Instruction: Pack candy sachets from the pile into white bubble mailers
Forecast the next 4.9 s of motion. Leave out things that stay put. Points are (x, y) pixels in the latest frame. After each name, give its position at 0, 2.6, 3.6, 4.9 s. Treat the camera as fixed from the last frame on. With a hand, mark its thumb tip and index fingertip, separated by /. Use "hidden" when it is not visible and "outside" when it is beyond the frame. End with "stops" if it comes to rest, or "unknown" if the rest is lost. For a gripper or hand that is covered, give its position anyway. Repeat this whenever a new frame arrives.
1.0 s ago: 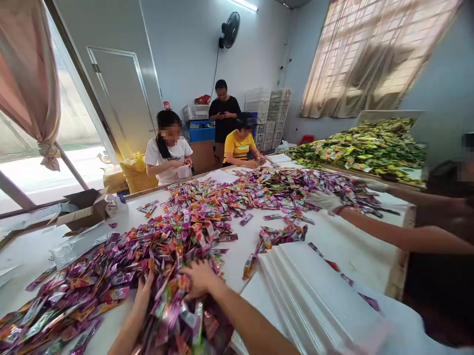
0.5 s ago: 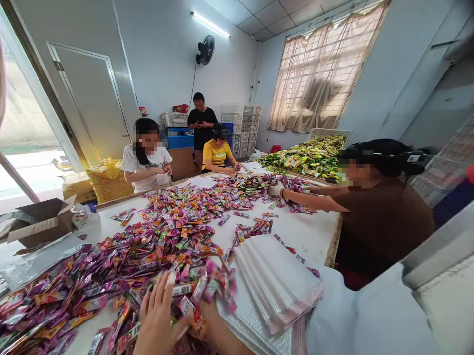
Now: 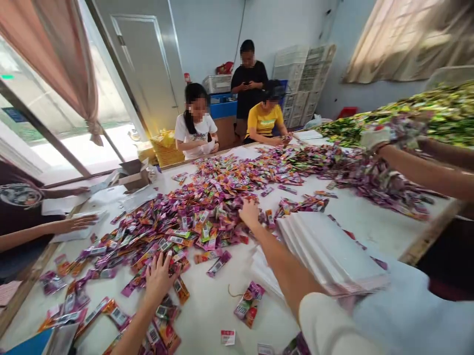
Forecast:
heap of purple candy sachets: (196, 227) (170, 253) (181, 264) (183, 265)
left hand: (174, 269)/(169, 256) (163, 291)/(164, 280) (181, 299)/(169, 282) (174, 299)/(165, 288)
right hand: (239, 211)/(240, 202) (250, 299)/(239, 286) (276, 273)/(267, 262) (285, 292)/(278, 285)

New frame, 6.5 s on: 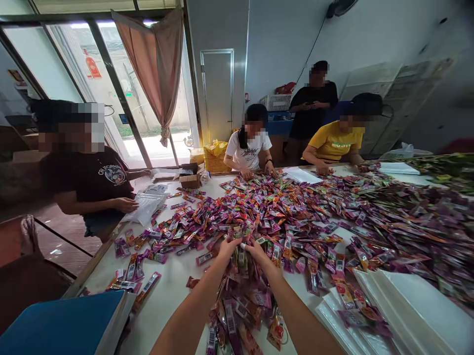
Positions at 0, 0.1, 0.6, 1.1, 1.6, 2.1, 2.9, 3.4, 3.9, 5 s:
handful of candy sachets: hidden hidden hidden hidden hidden (278, 299) (296, 309) outside (303, 303) (279, 275)
small bunch of green and purple sachets: hidden hidden hidden hidden hidden (205, 312) (197, 299) (221, 349) (186, 283) (213, 300)
heap of purple candy sachets: (241, 266) (243, 259) (247, 323) (241, 289) (246, 294) stops
left hand: (241, 236)/(240, 236) (241, 238)/(241, 235) outside/(233, 346) (216, 326)/(227, 320) (177, 322)/(181, 319) (206, 316)/(201, 322) (199, 314)/(196, 311) outside/(218, 354) (192, 293)/(189, 289) (219, 311)/(217, 305)
right hand: (241, 244)/(241, 236) (243, 244)/(241, 233) outside/(263, 317) (275, 328)/(258, 314) (272, 337)/(256, 332) (271, 303)/(276, 301) (298, 317)/(299, 316) outside (293, 315)/(295, 306) (274, 284)/(279, 286)

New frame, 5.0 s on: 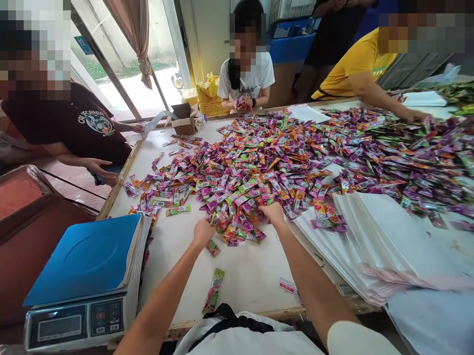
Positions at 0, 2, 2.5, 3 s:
handful of candy sachets: (266, 201) (274, 192) (271, 211) (261, 204)
small bunch of green and purple sachets: (212, 220) (229, 198) (221, 197) (215, 197)
heap of purple candy sachets: (237, 207) (248, 211) (247, 227) (238, 228)
left hand: (217, 226)/(215, 222) (238, 205)/(228, 208) unknown
right hand: (261, 207)/(265, 208) (264, 192)/(269, 194) (268, 218)/(269, 212) (264, 212)/(263, 208)

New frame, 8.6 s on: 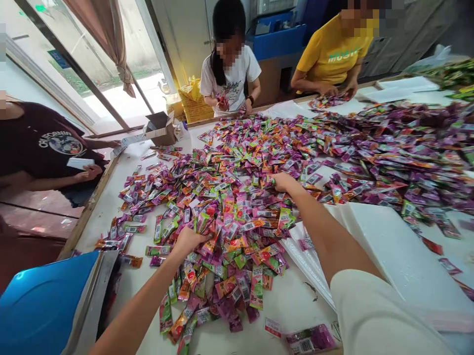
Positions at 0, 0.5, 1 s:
handful of candy sachets: (271, 180) (292, 175) (291, 222)
small bunch of green and purple sachets: (203, 225) (185, 222) (182, 242)
left hand: (210, 239)/(197, 237) (200, 235)/(194, 233) (194, 248)/(192, 249)
right hand: (275, 188)/(268, 182) (285, 172)/(289, 167) (287, 215)/(292, 212)

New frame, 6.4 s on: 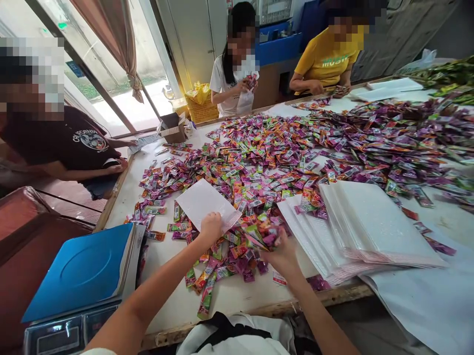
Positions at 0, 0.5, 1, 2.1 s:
white bubble mailer: (207, 205) (196, 206) (198, 204) (201, 208)
handful of candy sachets: (259, 238) (224, 221) (225, 221) (215, 226)
left hand: (219, 225)/(218, 220) (211, 211)/(212, 217) (216, 211)/(218, 213) (209, 194)/(209, 197)
right hand: (259, 249)/(266, 230) (236, 222)/(230, 215) (228, 220)/(223, 217) (226, 220)/(223, 217)

